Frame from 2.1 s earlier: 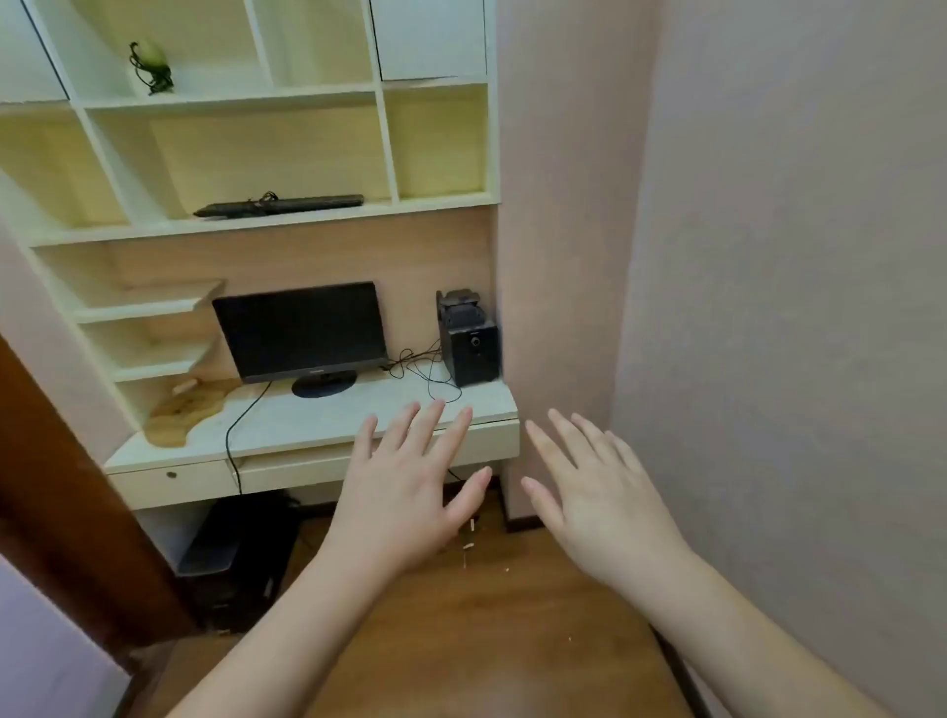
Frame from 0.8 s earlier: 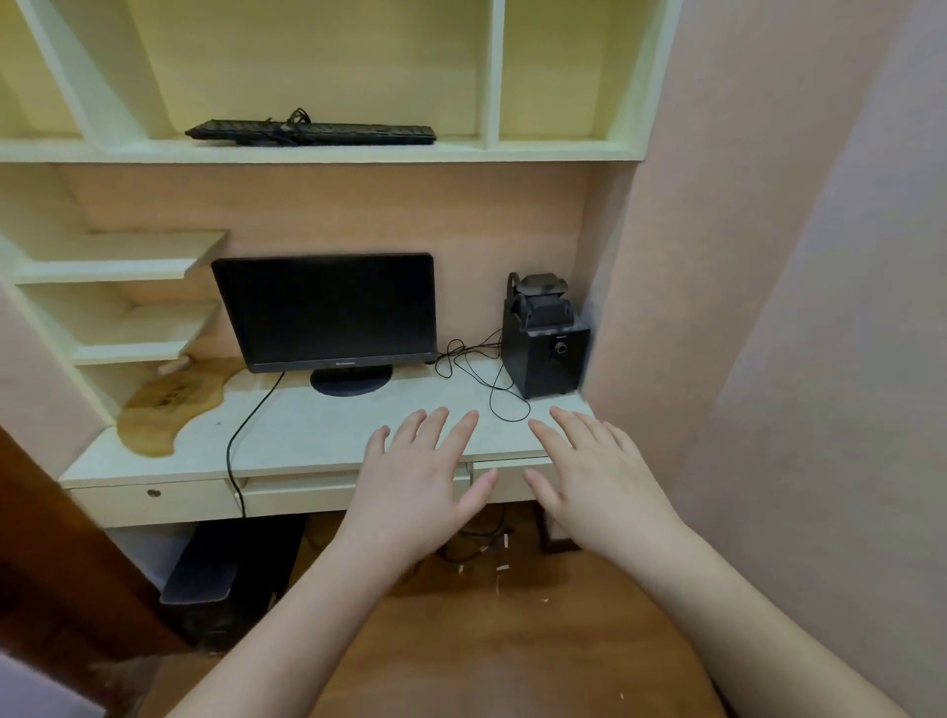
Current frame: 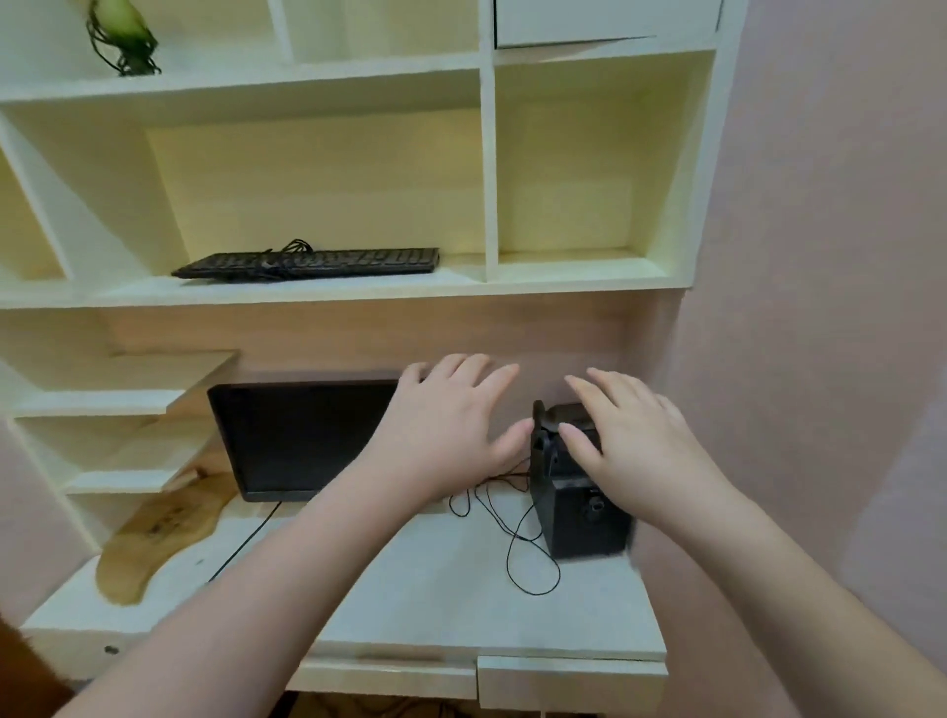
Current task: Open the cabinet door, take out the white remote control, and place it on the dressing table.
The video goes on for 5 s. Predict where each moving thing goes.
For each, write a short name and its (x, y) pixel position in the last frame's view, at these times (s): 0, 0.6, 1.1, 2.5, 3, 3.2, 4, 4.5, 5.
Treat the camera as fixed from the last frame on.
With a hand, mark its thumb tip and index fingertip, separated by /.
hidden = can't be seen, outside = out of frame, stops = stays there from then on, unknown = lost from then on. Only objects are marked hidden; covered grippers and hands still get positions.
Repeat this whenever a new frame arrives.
white cabinet door with metal handle: (607, 19) (607, 19) (607, 19) outside outside outside outside outside outside
left hand: (530, 415)/(515, 358) (426, 211)/(426, 178) (451, 69)/(455, 11) outside outside outside outside (660, 31)/outside (551, 49)/outside
right hand: (562, 419)/(566, 369) (461, 228)/(463, 177) (491, 52)/outside outside outside outside outside outside outside

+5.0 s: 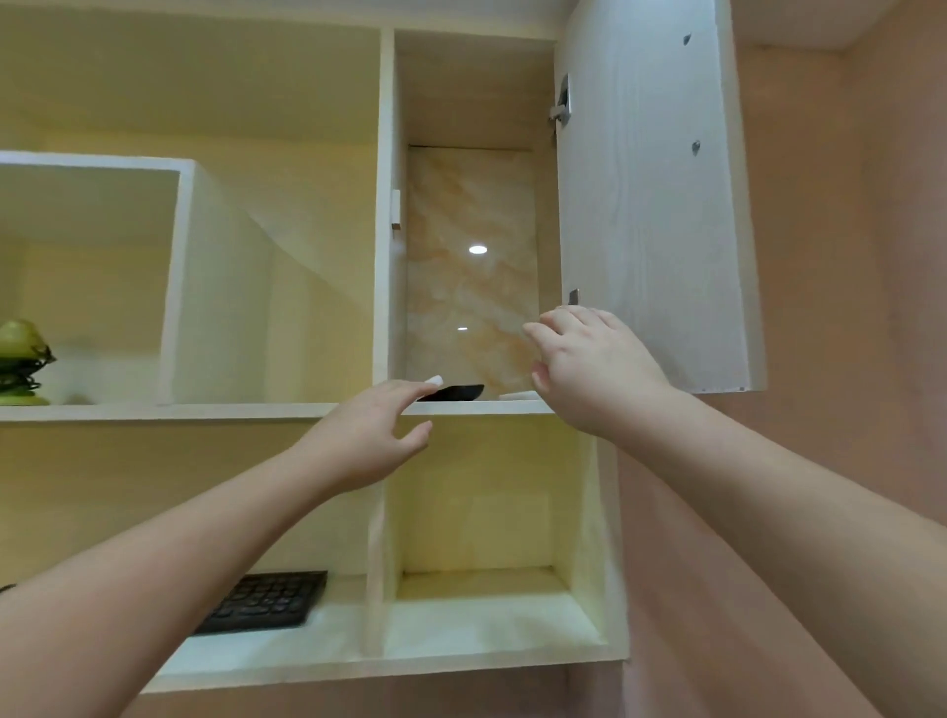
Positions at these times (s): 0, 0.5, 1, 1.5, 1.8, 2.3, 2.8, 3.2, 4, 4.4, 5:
white remote control with orange-red face: (434, 382) (434, 382) (425, 388) (420, 376) (434, 337) (447, 362) (448, 503) (412, 677) outside hidden hidden
left hand: (434, 418)/(443, 375) (389, 410)/(399, 369) (383, 403)/(393, 369) (396, 399)/(404, 373) (406, 385)/(408, 364) (383, 352)/(414, 379) (375, 488)/(399, 487) (346, 678)/(365, 635) outside outside unknown
right hand: (534, 353)/(526, 324) (453, 378)/(442, 352) (439, 384)/(416, 366) (433, 364)/(431, 365) (462, 334)/(455, 327) (486, 374)/(468, 357) (458, 540)/(460, 497) outside/(454, 646) outside unknown

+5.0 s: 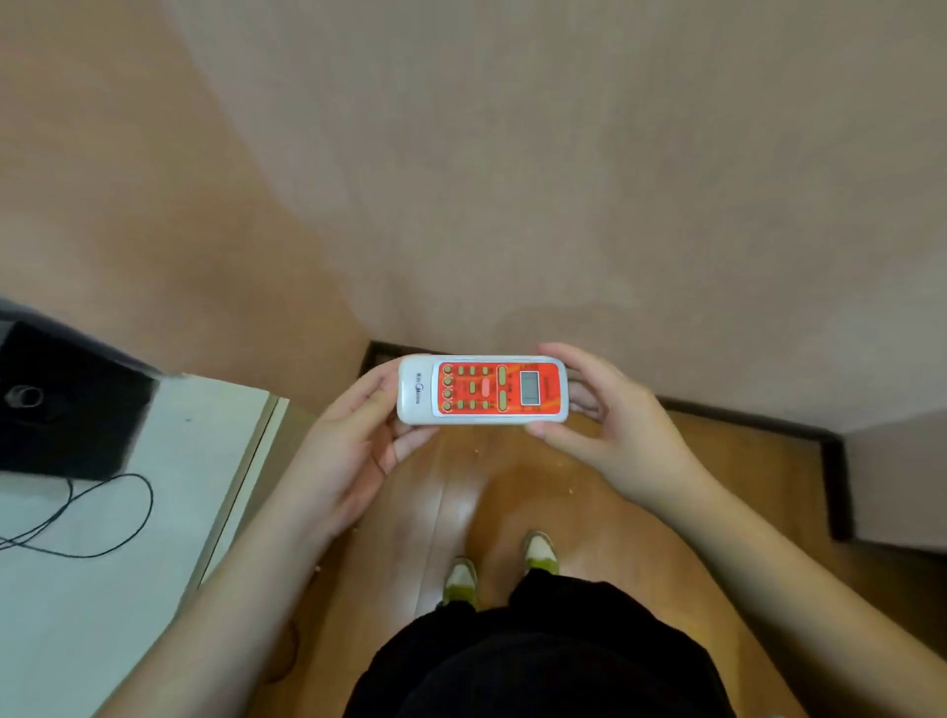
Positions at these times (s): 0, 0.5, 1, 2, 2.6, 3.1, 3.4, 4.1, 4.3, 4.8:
white remote control with orange-red face: (482, 389) (594, 498) outside outside outside outside outside outside outside outside
left hand: (404, 379)/(434, 363) (523, 455)/(552, 443) (924, 681)/outside outside outside outside outside outside outside outside
right hand: (525, 430)/(531, 350) (621, 567)/(660, 490) outside outside outside outside outside outside outside outside

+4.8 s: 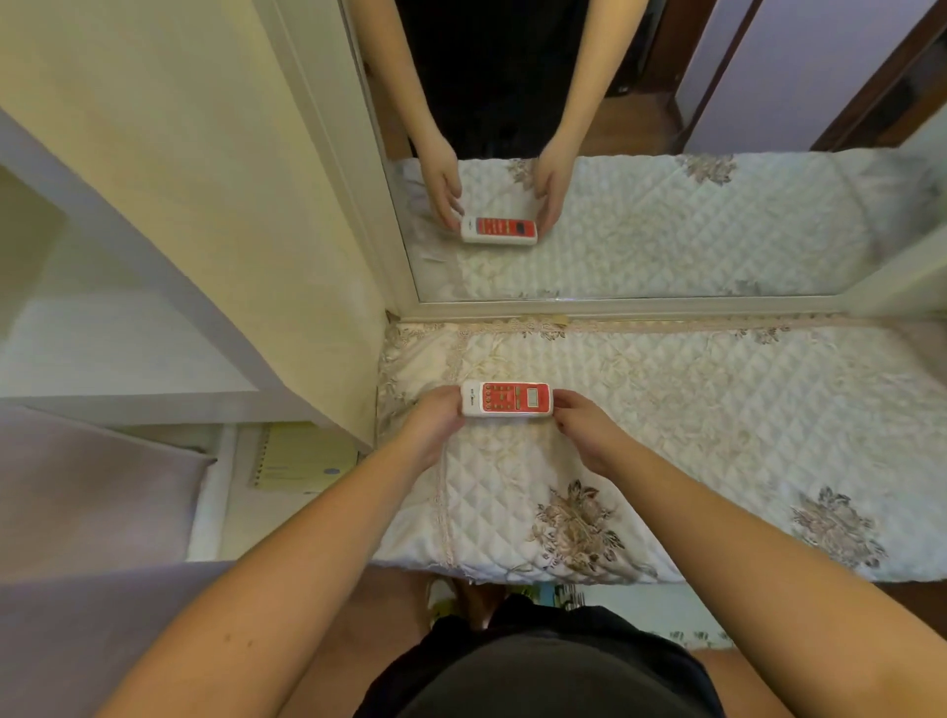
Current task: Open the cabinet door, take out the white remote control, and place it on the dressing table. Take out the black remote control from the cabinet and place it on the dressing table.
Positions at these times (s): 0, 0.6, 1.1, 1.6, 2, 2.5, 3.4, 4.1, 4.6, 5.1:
left hand: (467, 407)/(484, 401) (463, 399)/(472, 393) (438, 442)/(421, 417) (415, 531)/(376, 488) (311, 696)/(255, 657) outside outside unknown
right hand: (547, 417)/(539, 399) (558, 408)/(554, 389) (563, 439)/(553, 428) (481, 488)/(484, 443) (362, 614)/(357, 555) outside outside unknown

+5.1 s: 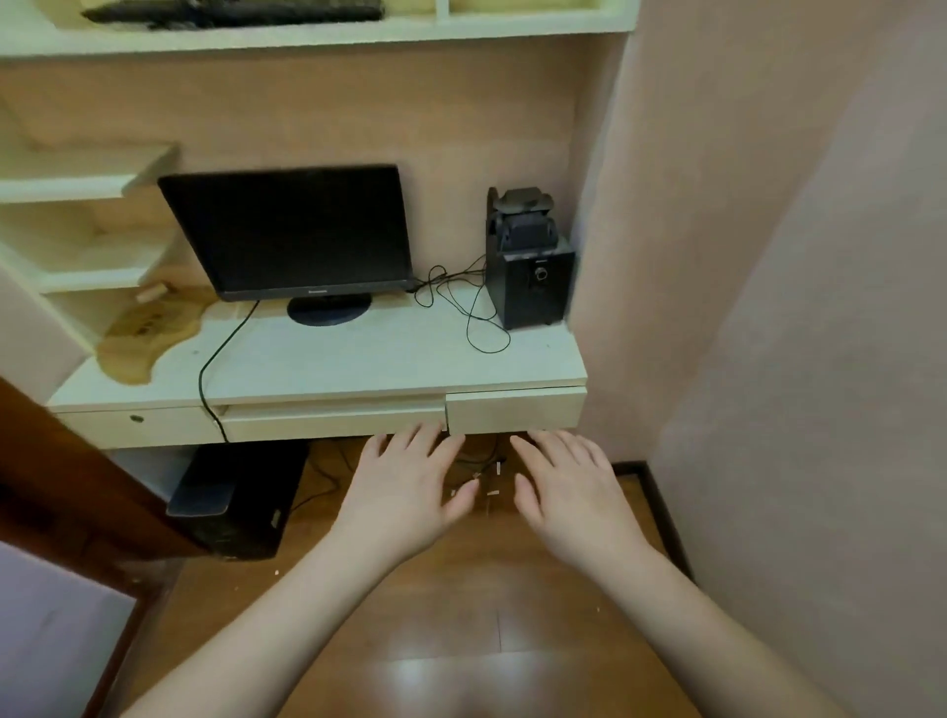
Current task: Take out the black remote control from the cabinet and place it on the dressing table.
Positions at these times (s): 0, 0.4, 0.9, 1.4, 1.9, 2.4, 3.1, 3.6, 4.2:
left hand: (475, 482)/(457, 442) (543, 344)/(527, 305) (523, 236)/(512, 209) (434, 127)/(426, 109) (497, 7)/outside outside outside outside outside
right hand: (522, 477)/(522, 447) (589, 353)/(587, 334) (556, 248)/(556, 232) (473, 121)/(483, 104) (524, 36)/(533, 5) outside outside outside outside

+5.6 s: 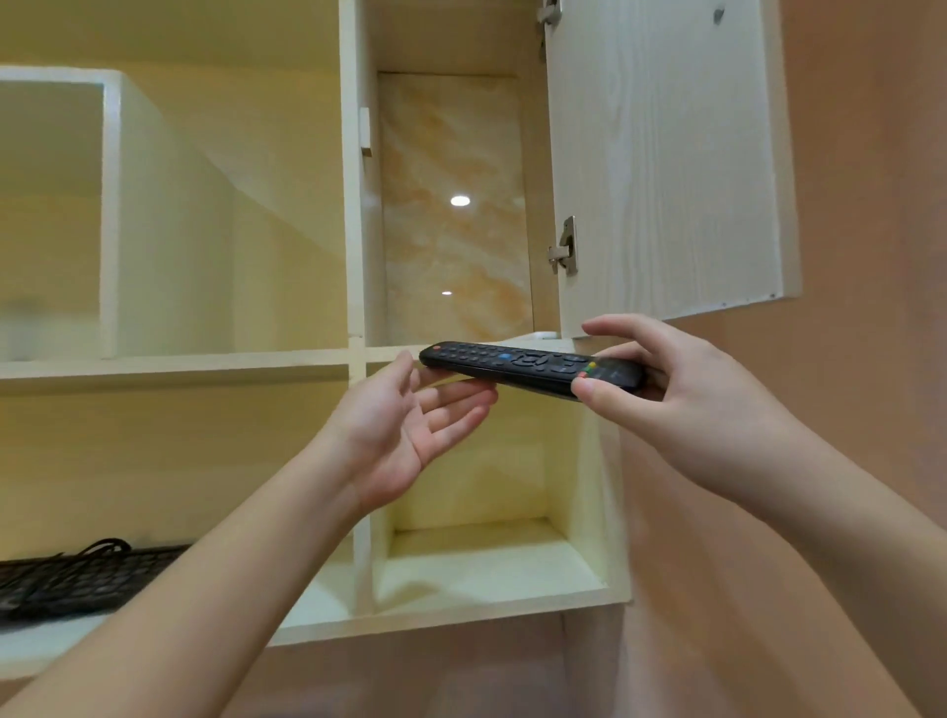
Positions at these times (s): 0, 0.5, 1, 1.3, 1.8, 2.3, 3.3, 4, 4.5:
black remote control: (530, 369) (481, 541) outside outside outside hidden hidden hidden hidden
left hand: (413, 353)/(469, 365) (383, 519)/(416, 530) (321, 696)/(357, 702) outside outside unknown
right hand: (575, 380)/(573, 328) (524, 592)/(519, 514) outside outside unknown

